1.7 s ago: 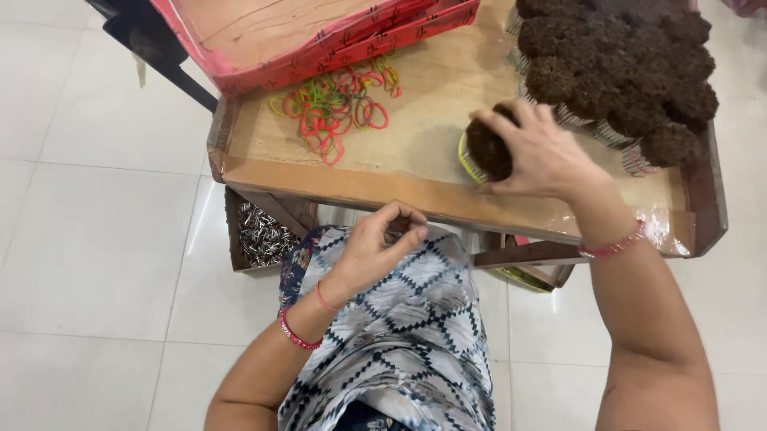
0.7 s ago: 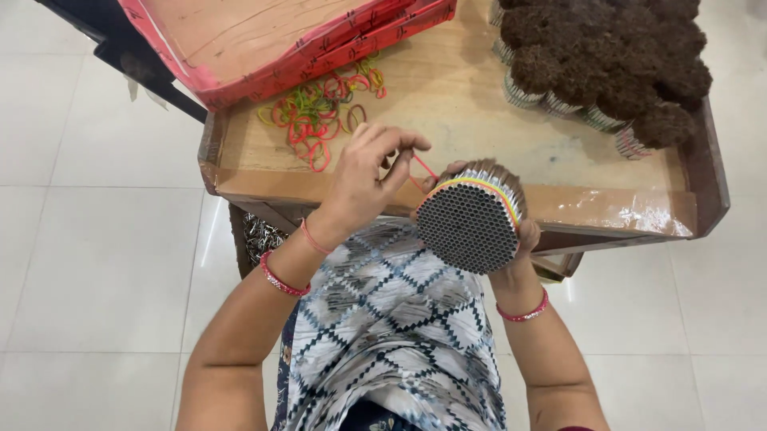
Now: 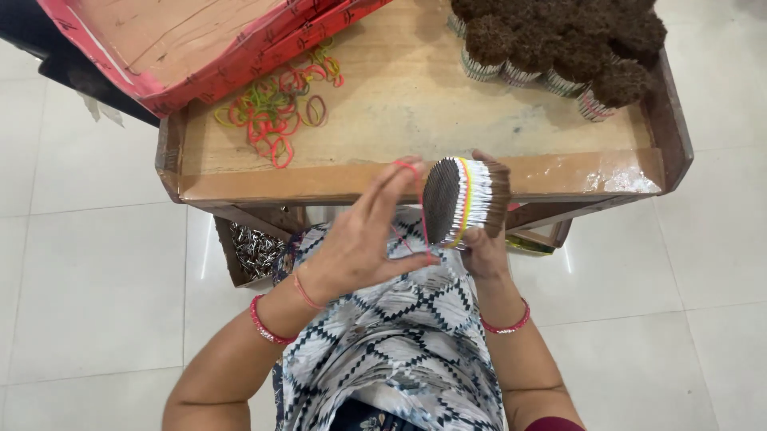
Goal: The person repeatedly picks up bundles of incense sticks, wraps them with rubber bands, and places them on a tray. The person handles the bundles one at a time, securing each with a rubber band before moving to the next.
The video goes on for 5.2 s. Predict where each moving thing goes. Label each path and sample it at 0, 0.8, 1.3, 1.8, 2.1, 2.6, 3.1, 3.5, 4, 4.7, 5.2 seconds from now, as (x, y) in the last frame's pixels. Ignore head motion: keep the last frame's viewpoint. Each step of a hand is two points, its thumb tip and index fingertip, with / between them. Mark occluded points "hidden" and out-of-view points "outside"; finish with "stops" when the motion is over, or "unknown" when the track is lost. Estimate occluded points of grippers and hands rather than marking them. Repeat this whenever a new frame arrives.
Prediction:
large round bundle of brown-tipped sticks: (465, 201) (468, 201) (537, 164) (468, 213) (480, 205) (466, 218) (444, 226) (429, 238) (475, 113) (456, 95) (466, 184)
pink rubber band: (422, 210) (442, 240) (447, 238) (375, 202) (408, 209) (419, 214) (418, 190) hidden hidden hidden hidden
left hand: (436, 261)/(410, 165) (458, 281)/(457, 250) (384, 317)/(376, 306) (353, 171)/(330, 124) (438, 280)/(398, 146) (444, 277)/(422, 163) (429, 217)/(424, 169) (423, 200)/(427, 177) (374, 169)/(389, 178) (361, 173)/(359, 166) (343, 72)/(347, 64)
right hand: (475, 232)/(473, 158) (525, 204)/(478, 176) (582, 181)/(540, 129) (528, 248)/(470, 166) (483, 257)/(504, 158) (431, 277)/(493, 175) (412, 274)/(453, 191) (412, 280)/(436, 206) (465, 166)/(464, 57) (433, 133)/(461, 53) (520, 178)/(453, 141)

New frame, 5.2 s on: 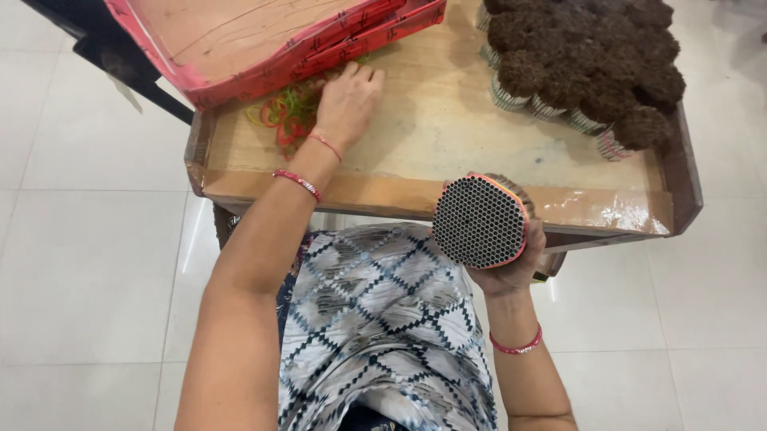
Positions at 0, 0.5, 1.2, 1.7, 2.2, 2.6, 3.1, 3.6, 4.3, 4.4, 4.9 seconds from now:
large round bundle of brown-tipped sticks: (483, 220) (449, 214) (463, 219) (472, 264) (473, 283) (475, 256) (458, 251) (476, 231) (517, 226) (513, 228) (540, 228)
pink rubber band: hidden (403, 170) (380, 245) (400, 228) (408, 215) (409, 243) (444, 204) (454, 268) (422, 246) (425, 242) (416, 252)
left hand: (368, 94)/(374, 86) (395, 162)/(401, 145) (443, 280)/(433, 173) (422, 260)/(418, 223) (402, 244)/(394, 233) (393, 267)/(414, 250) (450, 300)/(473, 214) (459, 305)/(462, 274) (323, 241)/(340, 253) (359, 247)/(362, 243) (335, 268)/(343, 265)
right hand: (539, 222)/(472, 176) (511, 217)/(432, 168) (486, 249)/(476, 180) (532, 283)/(453, 219) (539, 290)/(445, 238) (538, 250)/(462, 211) (454, 278)/(469, 211) (533, 247)/(495, 208) (579, 260)/(535, 190) (573, 253)/(510, 190) (597, 262)/(542, 190)

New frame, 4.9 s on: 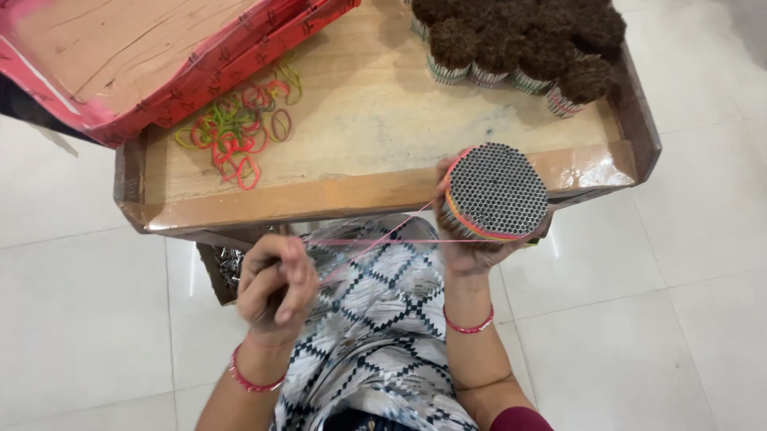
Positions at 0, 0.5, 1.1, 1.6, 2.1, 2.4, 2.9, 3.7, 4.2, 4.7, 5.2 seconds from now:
large round bundle of brown-tipped sticks: (493, 195) (436, 222) (385, 246) (415, 128) (498, 153) (582, 164) (597, 146) stops
pink-banded bundle of brown-tipped sticks: (580, 85) (580, 85) (580, 85) (580, 85) (580, 85) (580, 85) (490, 124) (424, 144) (380, 139) (369, 147) (363, 144)
small bundle of brown-tipped sticks: (451, 50) (451, 50) (451, 50) (451, 50) (451, 50) (451, 50) (435, 81) (377, 108) (338, 111) (327, 121) (326, 116)
small bundle of brown-tipped sticks: hidden hidden hidden hidden (495, 62) (495, 62) (495, 62) (413, 79) (374, 88) (362, 100) (357, 96)
pink rubber band: (372, 242) (375, 227) (367, 206) hidden hidden hidden hidden hidden hidden hidden hidden
left hand: (293, 274)/(297, 270) (398, 302)/(365, 174) (368, 231)/(370, 183) (329, 187)/(337, 185) (358, 163)/(359, 160) (430, 114)/(423, 71) (439, 116)/(430, 46) (353, 142)/(344, 78) (344, 149)/(329, 82) (342, 158)/(310, 77) (340, 151)/(303, 81)
right hand: (551, 218)/(488, 156) (417, 275)/(470, 173) (377, 292)/(377, 224) (408, 184)/(394, 88) (489, 195)/(481, 128) (552, 144)/(601, 86) (485, 149)/(519, 90) (433, 177)/(445, 53) (366, 180)/(403, 73) (365, 185)/(391, 70) (362, 182)/(389, 75)

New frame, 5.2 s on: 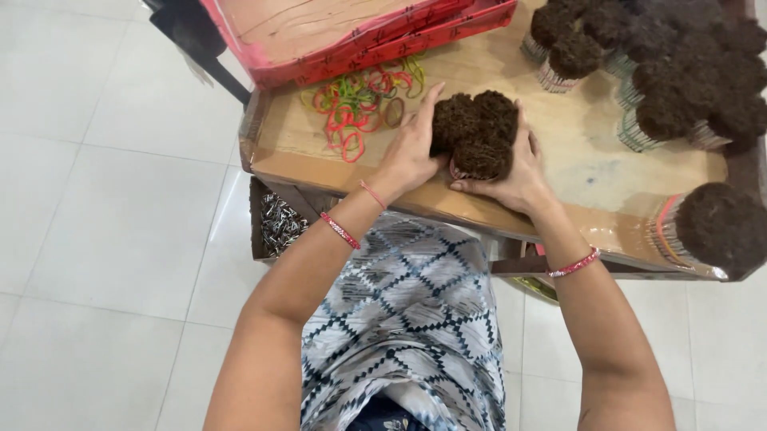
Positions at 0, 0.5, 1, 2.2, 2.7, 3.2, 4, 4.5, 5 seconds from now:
pink-banded bundle of brown-tipped sticks: (481, 159) (481, 164) (481, 164) (476, 160) (478, 158) (472, 161) (486, 138) stops
pink rubber band: (351, 146) (350, 116) (443, 210) (472, 181) (473, 178) (463, 177) hidden hidden hidden
left hand: (446, 157)/(440, 83) (362, 142)/(361, 126) (425, 212)/(431, 187) (415, 115)/(438, 93) (419, 117)/(434, 100) (423, 120)/(426, 107) (477, 172)/(480, 93) (482, 172)/(486, 96) (469, 186)/(464, 92)
right hand: (455, 192)/(523, 102) (465, 184)/(553, 133) (446, 224)/(457, 196) (499, 188)/(519, 102) (499, 181)/(508, 117) (508, 175)/(505, 135) (497, 170)/(509, 127) (497, 176)/(516, 130) (489, 185)/(533, 123)

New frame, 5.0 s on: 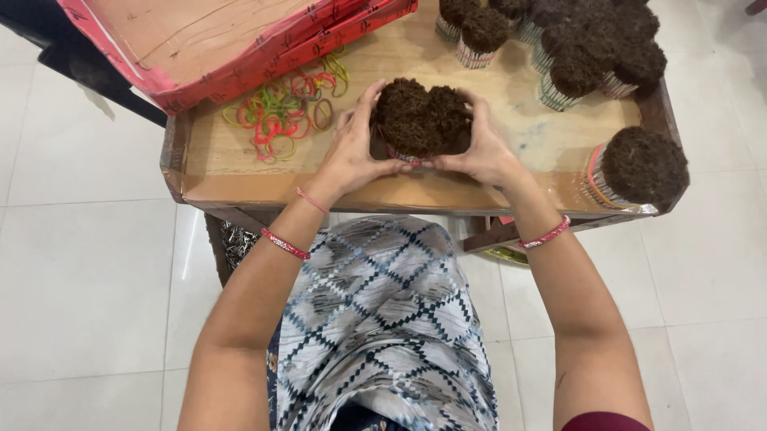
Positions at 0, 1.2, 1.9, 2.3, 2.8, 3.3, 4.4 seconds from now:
pink-banded bundle of brown-tipped sticks: (419, 122) (409, 118) (409, 115) (399, 113) (394, 116) (411, 120) (445, 151)
left hand: (409, 171)/(381, 80) (377, 155)/(367, 71) (388, 163)/(367, 63) (375, 157)/(357, 66) (390, 167)/(356, 65) (397, 158)/(361, 60) (430, 214)/(452, 190)
right hand: (428, 167)/(458, 97) (427, 175)/(452, 68) (411, 173)/(461, 85) (433, 163)/(456, 69) (399, 167)/(425, 65) (414, 160)/(429, 88) (479, 175)/(439, 154)

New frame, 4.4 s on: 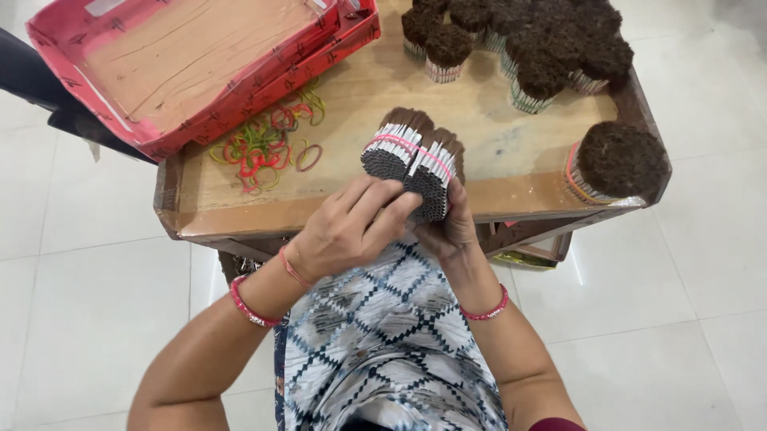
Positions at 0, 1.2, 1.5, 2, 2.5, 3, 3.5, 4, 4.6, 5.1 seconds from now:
pink-banded bundle of brown-tipped sticks: (415, 160) (395, 136) (379, 139) (382, 140) (399, 164) (409, 167) (418, 161) (441, 136) (389, 138) (390, 131)
left hand: (400, 222)/(415, 197) (359, 169)/(345, 95) (371, 182)/(352, 89) (369, 177)/(335, 84) (404, 203)/(441, 174) (416, 205)/(423, 187) (405, 236)/(406, 226) (378, 227)/(374, 221) (388, 186)/(350, 89) (383, 183)/(349, 86)
right hand: (456, 179)/(418, 164) (406, 184)/(452, 72) (379, 192)/(419, 83) (383, 183)/(410, 83) (420, 184)/(410, 157) (440, 184)/(410, 180) (454, 170)/(398, 155) (471, 147)/(430, 121) (409, 188)/(470, 94) (401, 181)/(437, 68)

